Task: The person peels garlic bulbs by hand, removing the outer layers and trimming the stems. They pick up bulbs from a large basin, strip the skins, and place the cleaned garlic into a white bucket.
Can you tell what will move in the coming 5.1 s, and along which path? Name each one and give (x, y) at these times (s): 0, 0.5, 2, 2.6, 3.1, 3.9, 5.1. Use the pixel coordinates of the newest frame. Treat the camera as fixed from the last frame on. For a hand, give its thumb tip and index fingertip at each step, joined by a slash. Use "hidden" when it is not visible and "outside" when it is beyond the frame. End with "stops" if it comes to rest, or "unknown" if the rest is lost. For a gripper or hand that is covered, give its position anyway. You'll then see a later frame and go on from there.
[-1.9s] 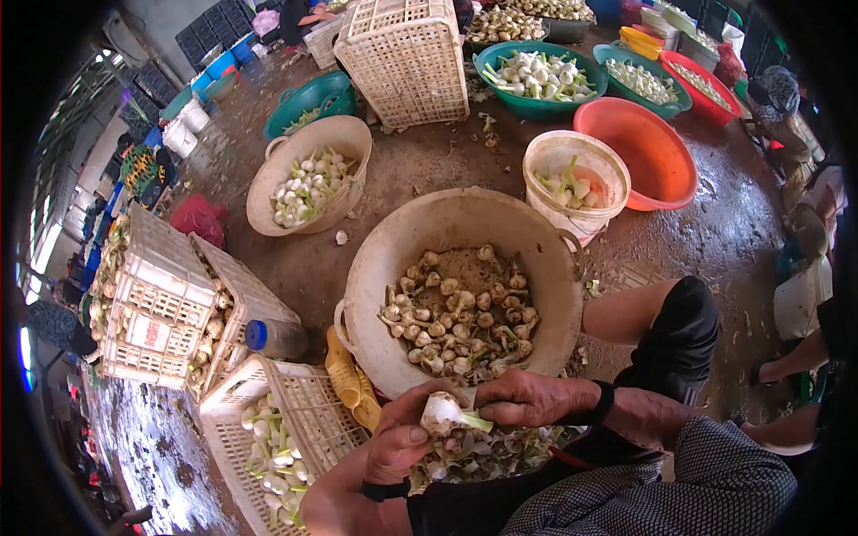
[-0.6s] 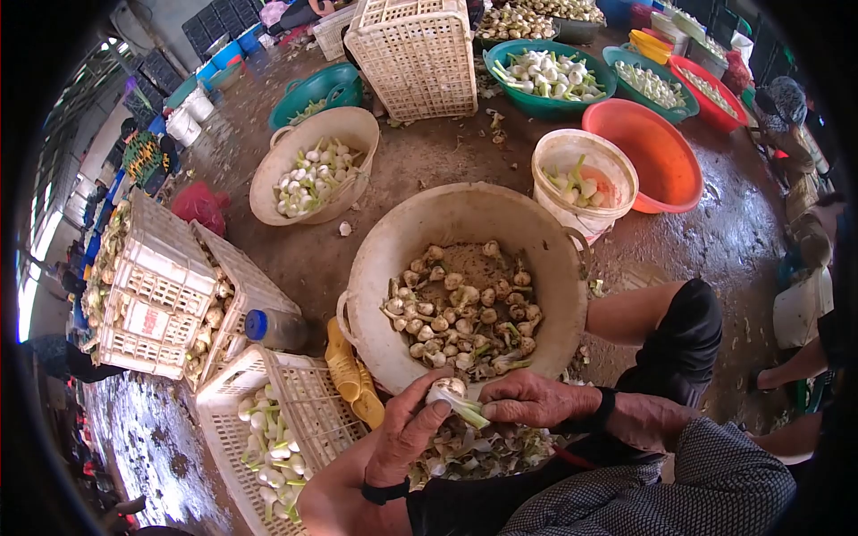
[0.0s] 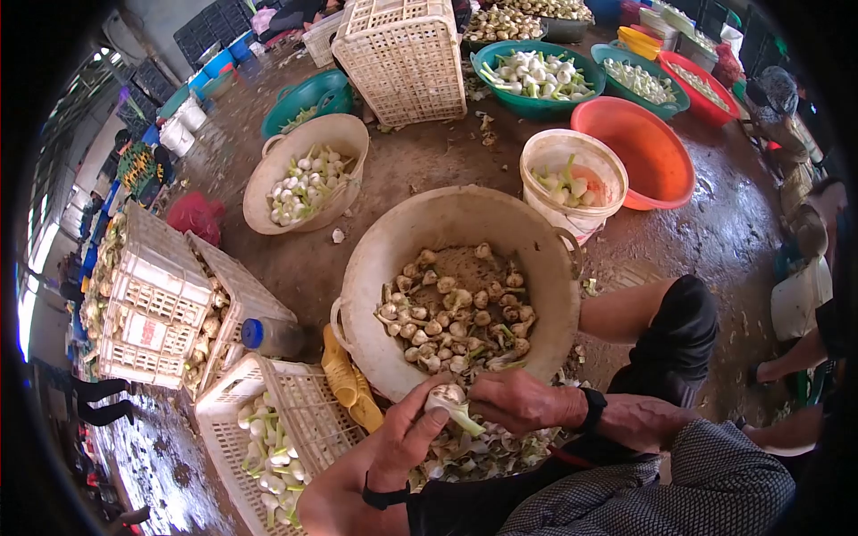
garlic bulb with green stem: (448, 401) (449, 397) (447, 396) (446, 394) (453, 402) (198, 460) hidden
left hand: (443, 409)/(444, 378) (453, 408)/(442, 372) (445, 417)/(436, 379) (453, 408)/(440, 376) (443, 411)/(445, 379) (193, 483)/(189, 428) (358, 402)/(370, 374)
right hand: (473, 413)/(478, 401) (474, 385)/(478, 375) (470, 402)/(465, 421) (467, 423)/(474, 429) (483, 378)/(480, 397) (489, 455)/(493, 447) (488, 294)/(491, 288)

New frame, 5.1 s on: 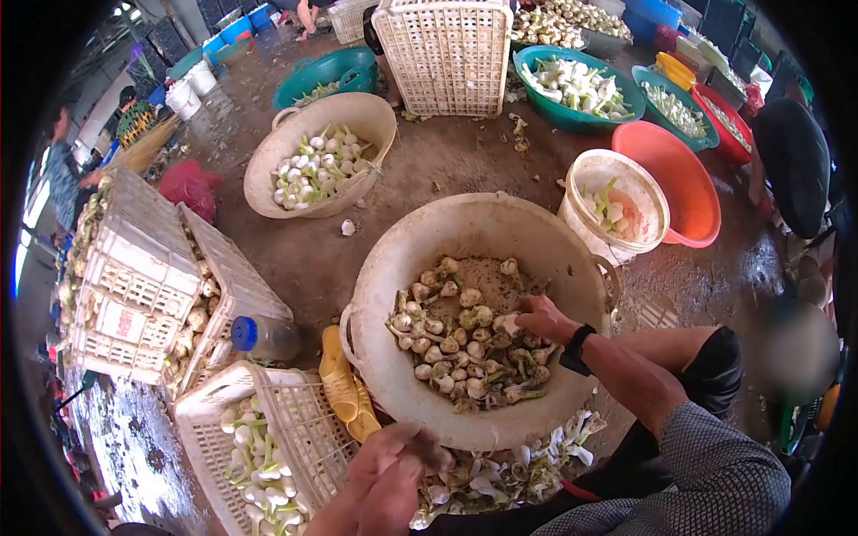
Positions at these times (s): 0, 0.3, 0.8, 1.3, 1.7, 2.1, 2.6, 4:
garlic bulb with green stem: (508, 324) (477, 408) (477, 442) (487, 448) (496, 450) (447, 488) (480, 483) (492, 458)
small paring knife: hidden hidden hidden hidden hidden (477, 452) (517, 478) hidden
left hand: (404, 467)/(416, 430) (479, 448)/(449, 405) (484, 461)/(463, 415) (493, 470)/(481, 423) (503, 482)/(492, 431) (441, 526)/(431, 451) (463, 519)/(476, 443) (490, 472)/(489, 428)
right hand: (519, 319)/(521, 311) (490, 399)/(469, 384) (510, 440)/(504, 434) (516, 445)/(515, 444) (512, 442)/(508, 441) (507, 455)/(496, 452) (535, 474)/(520, 458) (516, 487)/(516, 496)

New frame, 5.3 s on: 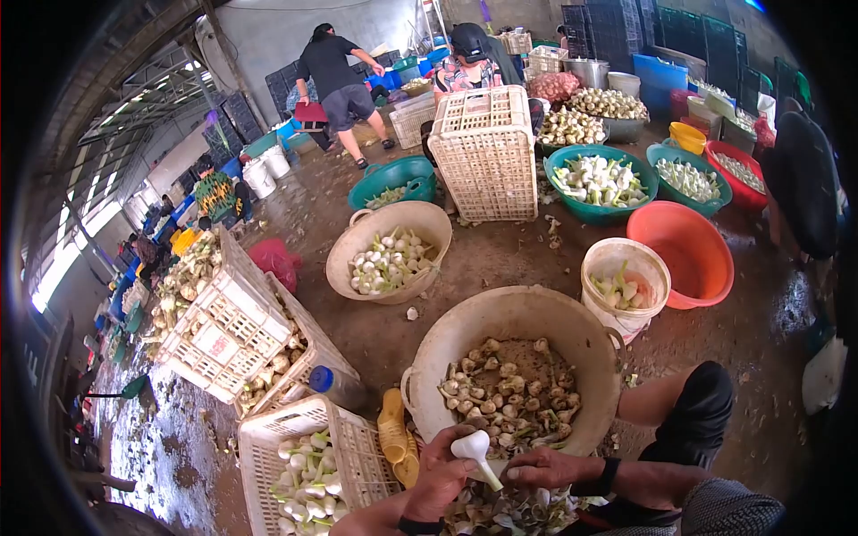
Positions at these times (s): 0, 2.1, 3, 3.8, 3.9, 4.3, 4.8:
garlic bulb with green stem: hidden hidden (484, 430) (496, 448) (494, 446) (504, 450) (508, 459)
left hand: (471, 460)/(470, 428) (328, 455)/(354, 431) (474, 447)/(470, 421) (499, 465)/(484, 432) (497, 464)/(484, 431) (509, 468)/(497, 435) (509, 475)/(507, 440)
right hand: (510, 485)/(507, 485) (546, 369)/(551, 365) (524, 413)/(508, 414) (528, 443)/(527, 453) (529, 443)/(527, 452) (524, 447)/(522, 450) (525, 461)/(524, 458)

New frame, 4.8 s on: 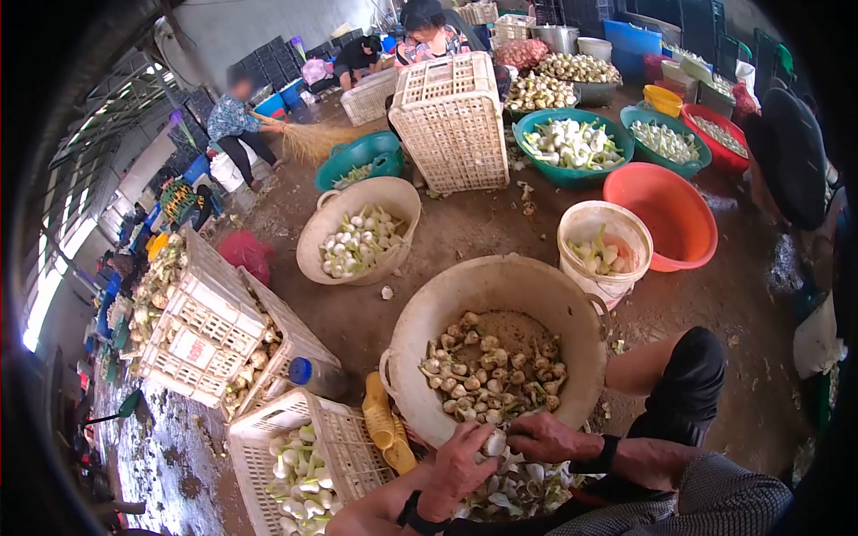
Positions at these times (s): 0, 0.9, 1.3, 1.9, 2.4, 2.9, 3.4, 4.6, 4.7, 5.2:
garlic bulb with green stem: (493, 442) (493, 444) (496, 445) (495, 444) (495, 443) (472, 441) (484, 443) (501, 446) (502, 448) (486, 447)
left hand: (496, 458)/(491, 422) (498, 462)/(489, 426) (500, 461)/(495, 427) (499, 461)/(493, 425) (499, 461)/(490, 425) (457, 457)/(468, 416) (468, 455)/(481, 421) (498, 453)/(504, 429) (499, 454)/(504, 427) (484, 465)/(489, 424)
right hand: (511, 443)/(510, 439) (514, 443)/(506, 440) (516, 447)/(513, 443) (514, 443)/(509, 442) (518, 437)/(514, 435) (517, 449)/(509, 452) (522, 454)/(513, 451) (517, 430)/(519, 424) (519, 424)/(523, 419) (515, 453)/(523, 445)

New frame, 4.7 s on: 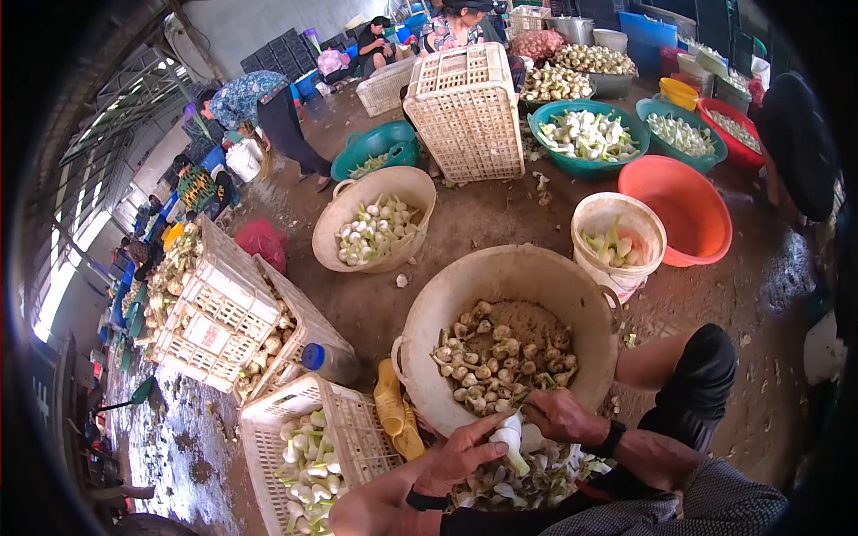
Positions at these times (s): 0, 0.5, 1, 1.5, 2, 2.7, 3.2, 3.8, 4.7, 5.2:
garlic bulb with green stem: (508, 437) (491, 434) (492, 430) (494, 428) (495, 429) (508, 426) (504, 432) (475, 432) (506, 414) (619, 229)
left hand: (504, 442)/(511, 415) (488, 452)/(495, 412) (491, 449)/(490, 409) (493, 446)/(489, 409) (495, 445)/(491, 408) (509, 444)/(510, 410) (499, 456)/(515, 416) (481, 454)/(484, 409) (497, 431)/(490, 400) (472, 423)/(473, 399)
right hand: (525, 413)/(530, 408) (521, 443)/(530, 435) (519, 434)/(517, 455) (524, 435)/(518, 447) (523, 433)/(523, 446) (523, 440)/(521, 438) (521, 447)/(521, 459) (552, 397)/(539, 405) (518, 442)/(510, 447) (585, 264)/(577, 273)

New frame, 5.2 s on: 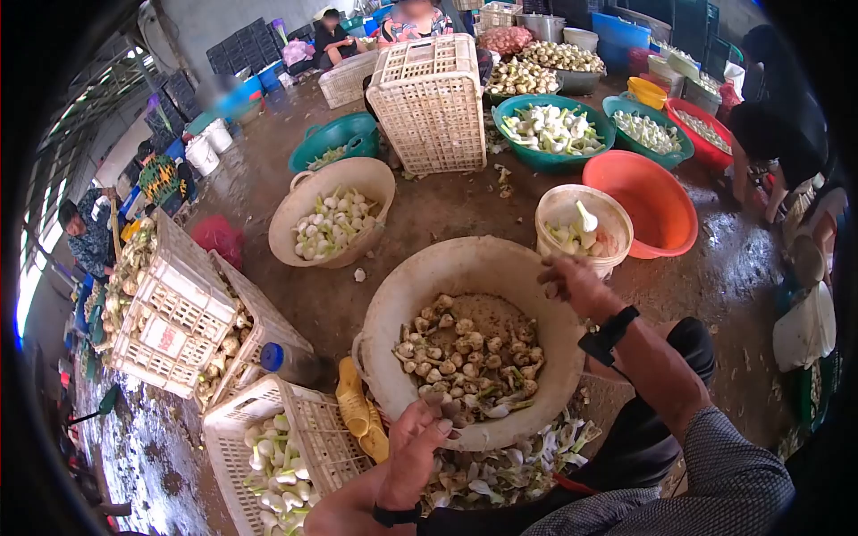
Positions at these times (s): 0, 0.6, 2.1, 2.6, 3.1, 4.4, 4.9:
left hand: (444, 424)/(443, 397) (443, 425)/(449, 405) (485, 439)/(463, 394) (476, 433)/(460, 397) (479, 440)/(461, 399) (476, 440)/(466, 408) (469, 435)/(447, 401)
right hand: (554, 255)/(545, 264) (466, 324)/(467, 322) (467, 401)/(466, 412) (476, 407)/(464, 404) (478, 411)/(468, 411) (485, 427)/(488, 437) (486, 424)/(483, 428)

